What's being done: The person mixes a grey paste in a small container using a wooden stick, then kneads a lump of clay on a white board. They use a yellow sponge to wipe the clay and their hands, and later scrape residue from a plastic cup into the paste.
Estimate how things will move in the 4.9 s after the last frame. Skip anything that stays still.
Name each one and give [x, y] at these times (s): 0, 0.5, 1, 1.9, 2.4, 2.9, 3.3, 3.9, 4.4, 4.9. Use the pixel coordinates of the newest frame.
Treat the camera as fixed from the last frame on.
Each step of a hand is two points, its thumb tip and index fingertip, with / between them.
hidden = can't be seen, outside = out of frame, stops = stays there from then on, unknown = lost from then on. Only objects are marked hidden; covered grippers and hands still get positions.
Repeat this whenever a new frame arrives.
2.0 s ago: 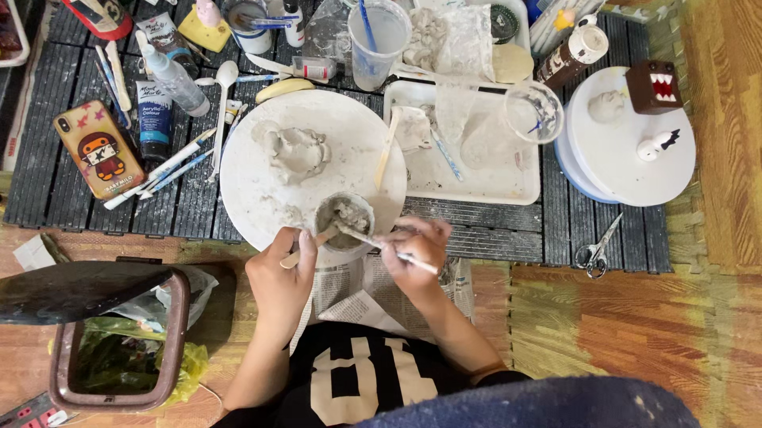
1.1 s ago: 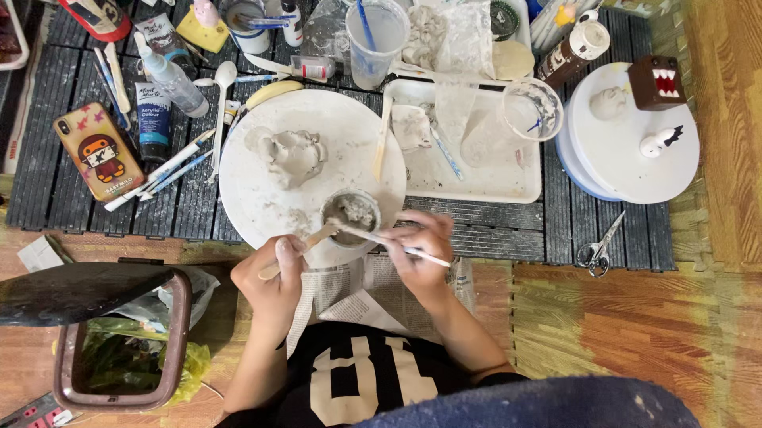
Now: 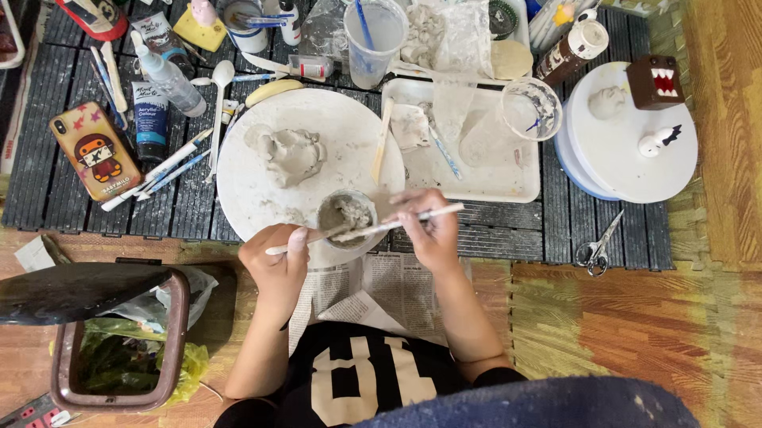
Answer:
small round container of grey paste: [346, 219] [346, 219] [326, 228] [330, 232] [328, 236] [334, 234] [332, 235] [327, 238] [330, 237] [334, 236]
wide wooden craft stick: [307, 239] [303, 250] [296, 250] [294, 253] [290, 253] [296, 246] [288, 272] [290, 269] [294, 256] [297, 248]
white and blue sculpting tool: [399, 222] [402, 209] [402, 211] [374, 207] [389, 217] [377, 221] [392, 220] [393, 220] [368, 225] [377, 224]
left hand: [302, 223]/[307, 236] [305, 242]/[307, 249] [300, 225]/[295, 245] [298, 223]/[295, 244] [297, 225]/[294, 241] [299, 226]/[302, 237] [289, 250]/[296, 256] [298, 240]/[298, 253] [299, 231]/[298, 251] [292, 233]/[294, 248]
right hand: [404, 206]/[410, 214] [392, 206]/[403, 206] [380, 209]/[390, 207] [362, 206]/[374, 203] [372, 213]/[378, 212] [367, 218]/[373, 216] [373, 215]/[383, 214] [376, 215]/[386, 213] [354, 228]/[367, 222] [363, 222]/[374, 219]

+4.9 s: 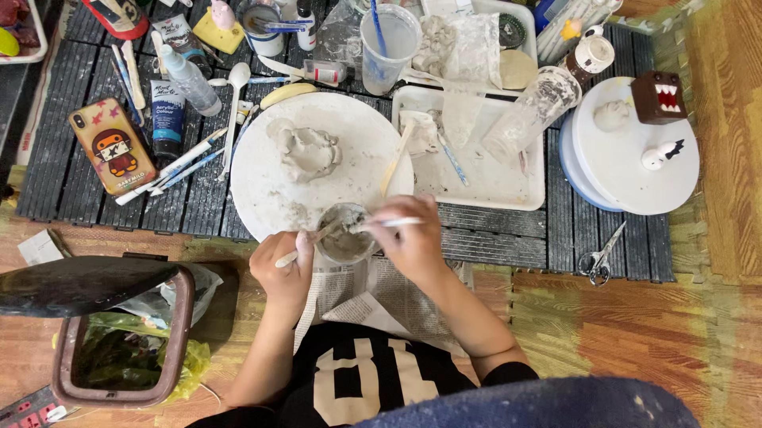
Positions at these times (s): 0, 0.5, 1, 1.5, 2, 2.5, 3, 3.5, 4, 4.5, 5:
small round container of grey paste: [344, 233] [338, 236] [339, 235] [336, 234] [335, 234] [343, 234] [264, 215] [185, 191] stops
wide wooden craft stick: [307, 244] [309, 237] [306, 242] [300, 233] [295, 226] [308, 225] [197, 212] [135, 207] stops
white and blue sculpting tool: [386, 224] [387, 242] [381, 229] [384, 207] [401, 222] [394, 220] [408, 196] [393, 194] [357, 174] [332, 193] [364, 206]
left hand: [303, 229]/[304, 244] [322, 215]/[313, 227] [315, 221]/[306, 238] [306, 211]/[302, 227] [293, 212]/[290, 218] [366, 258]/[325, 212] [301, 233]/[254, 191] [222, 194]/[159, 184] [262, 225]/[222, 227] [312, 180]/[280, 140] [304, 189]/[273, 156]
right hand: [372, 221]/[382, 218] [369, 241]/[376, 240] [363, 231]/[370, 224] [368, 212]/[372, 210] [373, 223]/[379, 222] [384, 213]/[387, 215] [428, 187]/[420, 183] [412, 191]/[404, 190] [348, 173]/[358, 176] [328, 202]/[337, 201] [363, 205]/[371, 208]

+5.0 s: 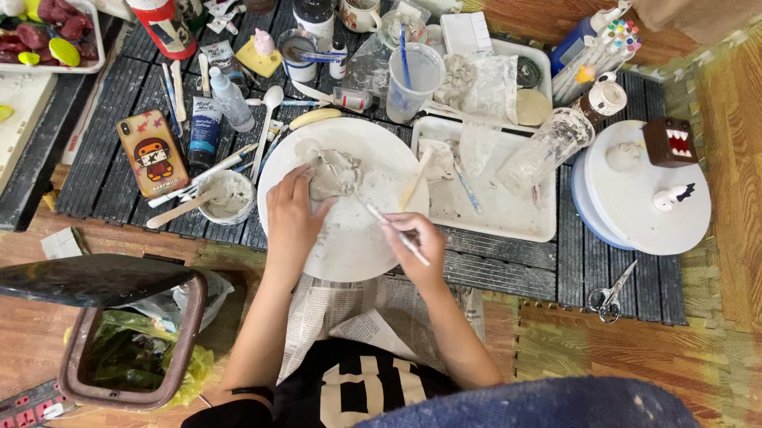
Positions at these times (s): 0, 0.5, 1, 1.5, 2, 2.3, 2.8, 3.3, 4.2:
white and blue sculpting tool: [388, 224] [383, 218] [387, 229] [394, 230] [423, 213] [419, 209] [360, 189] [393, 190] [413, 235]
grey clay sculpture: [333, 172] [322, 185] [321, 183] [321, 185] [322, 184] [328, 182] [324, 189] [322, 188] [329, 188]
left hand: [334, 203]/[310, 171] [338, 222]/[321, 197] [338, 209]/[347, 197] [329, 196]/[326, 197] [364, 223]/[351, 189] [346, 205]/[329, 177] [313, 188]/[305, 170] [302, 182]/[300, 172] [315, 186]/[318, 174]
right hand: [386, 223]/[394, 225] [392, 214]/[393, 219] [389, 223]/[398, 231] [397, 228]/[404, 234] [449, 211]/[428, 208] [446, 209]/[416, 199] [348, 202]/[352, 188] [399, 196]/[375, 193] [445, 235]/[405, 242]

